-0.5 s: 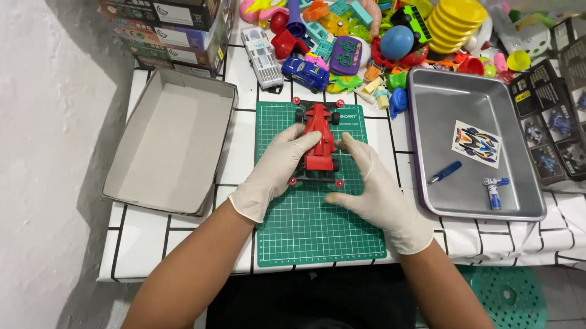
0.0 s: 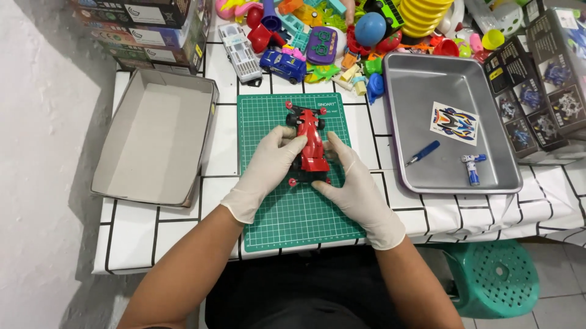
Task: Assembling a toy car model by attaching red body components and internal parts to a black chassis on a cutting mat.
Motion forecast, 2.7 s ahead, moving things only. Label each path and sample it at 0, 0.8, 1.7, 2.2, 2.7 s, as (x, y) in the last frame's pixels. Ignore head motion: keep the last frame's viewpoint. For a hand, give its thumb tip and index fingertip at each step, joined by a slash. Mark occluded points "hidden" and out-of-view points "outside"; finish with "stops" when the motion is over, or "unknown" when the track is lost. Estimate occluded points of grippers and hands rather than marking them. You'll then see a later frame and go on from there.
red toy race car: (310, 143) (306, 157) (306, 157) (308, 157) (230, 137)
shallow gray cardboard box: (156, 137) (181, 143) (194, 154) stops
left hand: (313, 137)/(302, 134) (233, 172)/(224, 168) (301, 206)/(284, 154) (297, 197)/(286, 157) (225, 188)/(206, 141)
right hand: (312, 186)/(330, 133) (319, 196)/(330, 140) (314, 200)/(327, 150) (313, 200)/(325, 155) (239, 190)/(256, 137)

